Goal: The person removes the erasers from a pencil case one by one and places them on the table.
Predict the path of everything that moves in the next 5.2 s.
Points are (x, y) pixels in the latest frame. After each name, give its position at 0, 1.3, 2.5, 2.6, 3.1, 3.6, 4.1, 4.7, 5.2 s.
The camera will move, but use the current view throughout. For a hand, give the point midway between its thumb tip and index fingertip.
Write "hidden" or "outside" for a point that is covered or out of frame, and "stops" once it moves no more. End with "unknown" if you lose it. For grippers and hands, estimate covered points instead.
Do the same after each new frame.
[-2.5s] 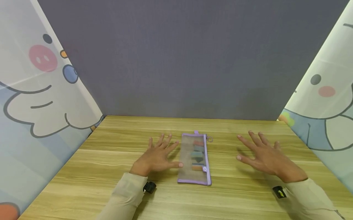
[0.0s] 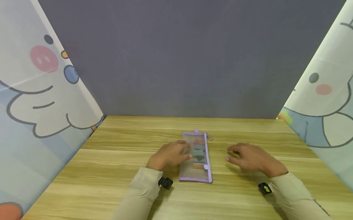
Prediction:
left hand: (191, 152) (197, 158) (197, 164) (197, 164) (197, 166) (199, 165) (201, 161) stops
right hand: (229, 156) (224, 151) (216, 148) (216, 148) (213, 149) (212, 148) (212, 146) (208, 148) (209, 149)

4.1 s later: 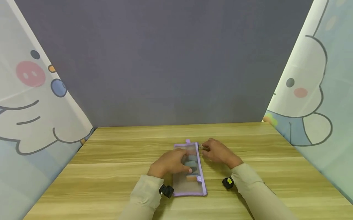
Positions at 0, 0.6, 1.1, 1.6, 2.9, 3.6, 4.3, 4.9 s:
right hand: (202, 151) (199, 153) (200, 153) (198, 154) (198, 154) (197, 154) (198, 155) (198, 159)

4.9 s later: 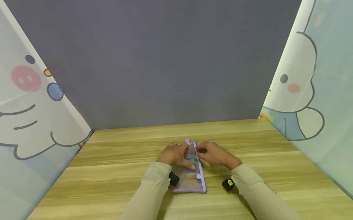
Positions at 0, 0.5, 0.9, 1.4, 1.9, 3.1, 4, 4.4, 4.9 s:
left hand: (190, 164) (194, 161) (194, 160) (194, 160) (195, 160) (197, 161) stops

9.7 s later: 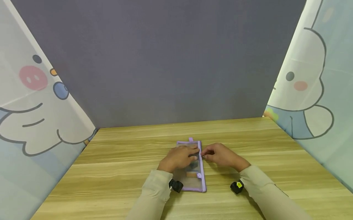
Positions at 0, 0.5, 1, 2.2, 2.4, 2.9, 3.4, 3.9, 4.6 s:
right hand: (204, 159) (205, 157) (204, 158) (205, 163) (204, 163) (203, 162) (203, 162) (203, 166) (203, 165)

